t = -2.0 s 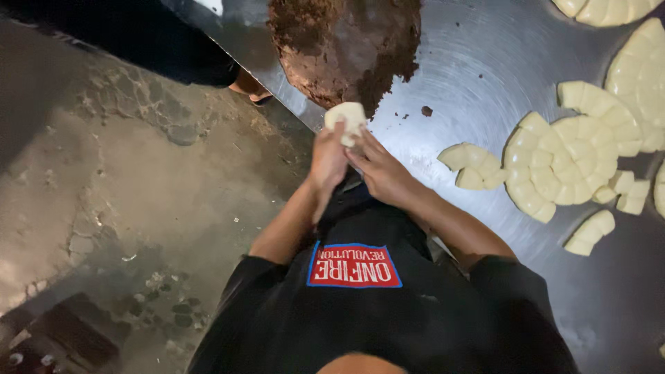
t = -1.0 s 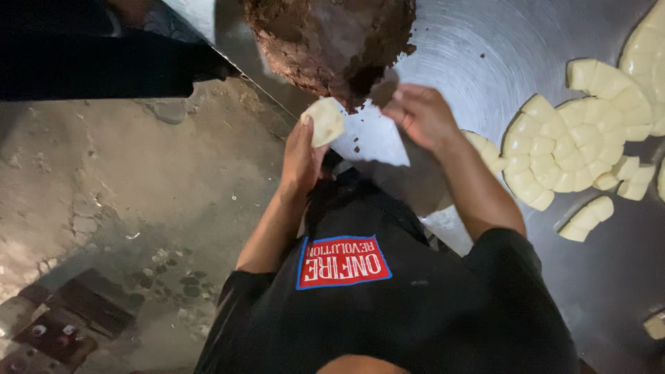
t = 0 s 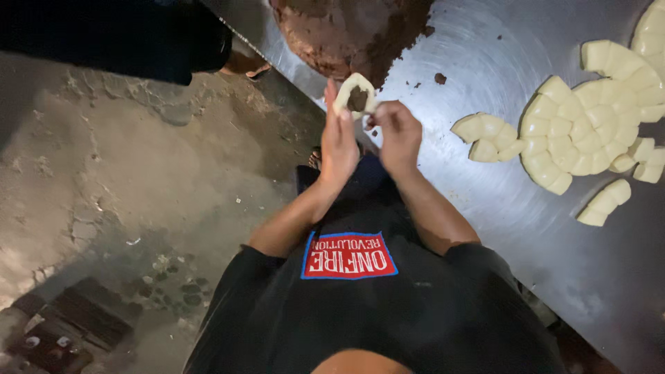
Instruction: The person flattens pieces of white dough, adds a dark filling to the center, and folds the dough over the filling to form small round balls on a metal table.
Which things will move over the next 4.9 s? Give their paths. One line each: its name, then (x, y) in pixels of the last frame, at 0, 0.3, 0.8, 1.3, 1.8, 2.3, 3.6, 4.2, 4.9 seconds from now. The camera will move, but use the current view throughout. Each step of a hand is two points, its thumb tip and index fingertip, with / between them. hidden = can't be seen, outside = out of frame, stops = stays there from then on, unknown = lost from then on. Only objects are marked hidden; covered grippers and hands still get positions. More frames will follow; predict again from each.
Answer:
white dough piece: (355, 96) (372, 98) (373, 89) (364, 121) (386, 139) (350, 159) hidden (412, 155) hidden
left hand: (344, 109)/(335, 84) (370, 107)/(366, 79) (368, 156)/(353, 100) (317, 133)/(326, 78) (368, 125)/(377, 120) (322, 109)/(351, 129) (344, 139)/(350, 137) (331, 147)/(344, 139) (393, 121)/(391, 115)
right hand: (381, 105)/(379, 104) (382, 122)/(384, 110) (374, 128)/(383, 114) (366, 146)/(369, 128) (394, 152)/(399, 137) (347, 182)/(362, 167) (387, 110)/(407, 82) (405, 121)/(418, 98) (387, 109)/(382, 93)

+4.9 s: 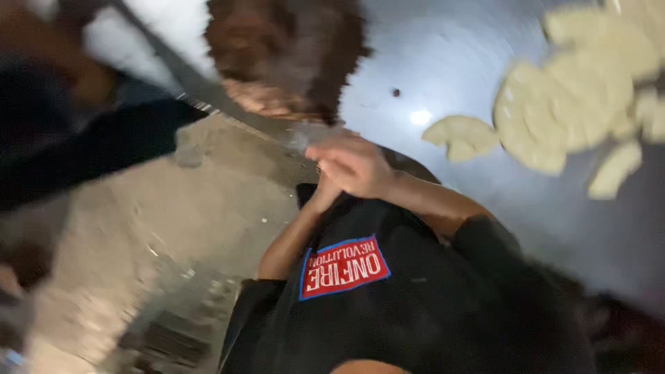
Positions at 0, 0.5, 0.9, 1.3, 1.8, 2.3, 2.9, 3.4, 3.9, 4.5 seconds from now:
white dough piece: (437, 132) (439, 143) (380, 194) (318, 264) (315, 178) (295, 169) (306, 190) (310, 174) (309, 178) (292, 252)
lump of dark filling: hidden hidden hidden hidden hidden hidden (325, 178) (323, 165) (318, 164) hidden
left hand: (359, 146)/(358, 138) (432, 149)/(425, 142) (360, 198)/(359, 185) (297, 239)/(311, 223) (307, 162)/(328, 151) (289, 167)/(297, 156) (292, 170)/(318, 154) (312, 156)/(323, 139) (289, 170)/(324, 146) (322, 257)/(281, 210)
right hand: (329, 162)/(320, 149) (491, 137)/(488, 130) (388, 185)/(388, 164) (317, 240)/(322, 231) (342, 200)/(324, 184) (357, 87)/(343, 65) (335, 181)/(332, 172) (340, 186)/(326, 175) (332, 195)/(323, 184) (327, 230)/(324, 230)

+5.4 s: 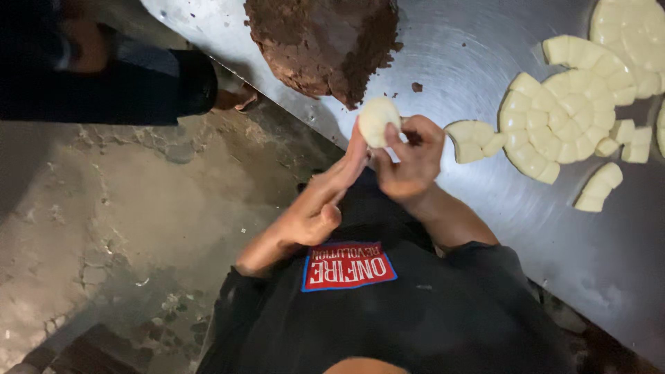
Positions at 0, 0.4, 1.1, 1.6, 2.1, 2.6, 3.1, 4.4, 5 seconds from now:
white dough piece: (379, 122) (352, 171) (364, 153) (384, 154) (383, 147) (383, 141) (383, 135) hidden hidden
white dough piece: (459, 131) (459, 131) (459, 131) (459, 131) (459, 131) (459, 131) (459, 131) (431, 137) (443, 135)
left hand: (348, 200)/(350, 127) (339, 170)/(339, 158) (341, 106)/(365, 127) (376, 133)/(391, 144) (314, 167)/(316, 163) (310, 170)/(309, 161) (325, 147)/(324, 138) (393, 145)/(395, 135) (461, 120)/(458, 120)
right hand: (377, 139)/(389, 123) (359, 193)/(361, 170) (371, 164)/(378, 141) (388, 157)/(384, 151) (368, 115)/(376, 90) (369, 129)/(382, 102) (390, 132)/(381, 122) (433, 155)/(429, 131) (551, 99)/(575, 79)

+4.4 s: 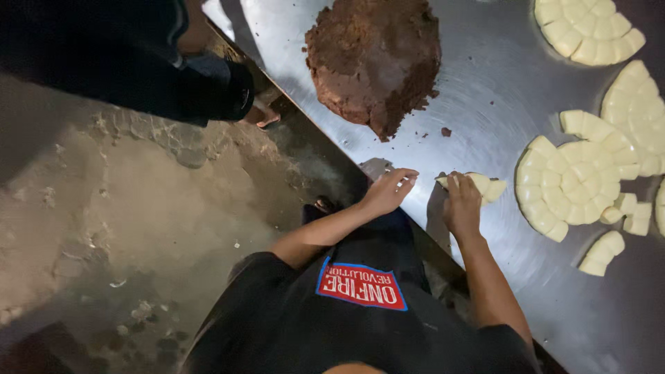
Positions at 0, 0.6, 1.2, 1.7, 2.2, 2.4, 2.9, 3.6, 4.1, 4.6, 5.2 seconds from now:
white dough piece: (449, 182) (464, 179) (441, 152) (356, 152) (341, 164) (350, 160) (372, 147) (392, 124) (404, 145) (412, 156) (410, 158)
lump of dark filling: hidden hidden hidden hidden hidden (417, 108) (377, 151) (385, 125) hidden hidden hidden
left hand: (415, 183)/(417, 174) (478, 171)/(474, 170) (424, 121)/(423, 142) (345, 145)/(356, 137) (333, 164)/(340, 159) (330, 153)/(344, 148) (365, 145)/(372, 130) (363, 124)/(381, 121) (394, 159)/(392, 133) (393, 156)/(388, 138) (383, 127)/(400, 145)
right hand: (449, 199)/(448, 176) (566, 163)/(588, 148) (439, 152)/(447, 153) (378, 183)/(367, 160) (413, 121)/(410, 110) (420, 117)/(419, 114) (377, 159)/(379, 153) (385, 152)/(391, 140) (406, 162)/(420, 146) (417, 173)/(426, 158) (409, 169)/(425, 159)

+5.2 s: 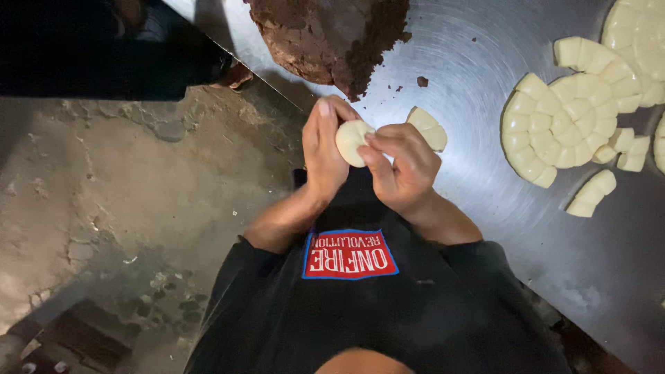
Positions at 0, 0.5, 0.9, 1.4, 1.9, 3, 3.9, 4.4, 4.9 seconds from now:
white dough piece: (354, 142) (372, 165) (442, 182) (437, 187) hidden hidden hidden hidden hidden
white dough piece: (436, 137) (436, 137) (436, 137) (436, 137) (436, 137) (391, 170) (403, 114) (423, 116) (313, 117)
small white dough wedge: (420, 118) (420, 118) (420, 118) (420, 118) (420, 118) (360, 175) (374, 98) stops
small white dough piece: (417, 145) (417, 145) (417, 145) (417, 145) (417, 145) (375, 183) hidden hidden (418, 111)
left hand: (326, 104)/(350, 121) (368, 119)/(386, 136) (400, 166)/(400, 157) (362, 153)/(363, 143) (418, 119)/(425, 109) (372, 163)/(381, 140) (455, 128)/(453, 114) (404, 66)/(414, 93) (305, 117)/(316, 108)
right hand: (359, 150)/(375, 139) (371, 178)/(382, 166) (443, 187)/(442, 183) (448, 143)/(474, 129) (437, 149)/(459, 134) (388, 175)/(385, 157) (522, 168)/(538, 156) (428, 102)/(435, 109) (364, 143)/(356, 125)

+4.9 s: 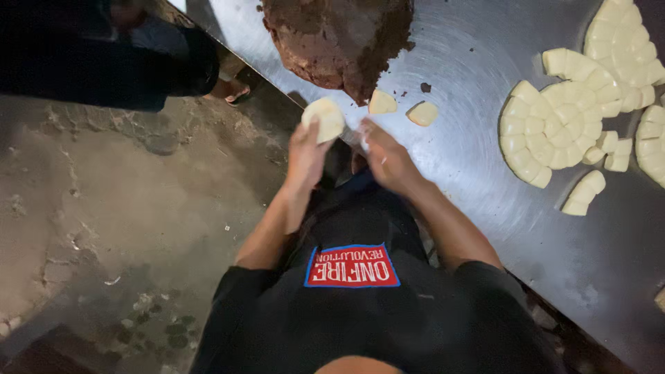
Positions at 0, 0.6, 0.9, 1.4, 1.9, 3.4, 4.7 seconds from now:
white dough piece: (323, 119) (300, 132) (323, 121) (363, 120) (366, 102) (424, 170) (445, 173)
lump of dark filling: hidden (391, 52) (393, 77) (367, 126) hidden hidden hidden
left hand: (316, 119)/(326, 111) (295, 136)/(301, 128) (309, 122)/(320, 114) (358, 124)/(368, 116) (349, 100)/(367, 97) (410, 150)/(409, 145) (376, 155)/(376, 148)
right hand: (376, 142)/(368, 124) (401, 62)/(397, 48) (405, 75)/(397, 71) (390, 130)/(386, 122) (375, 119)/(377, 113) (431, 176)/(438, 145) (453, 169)/(456, 167)

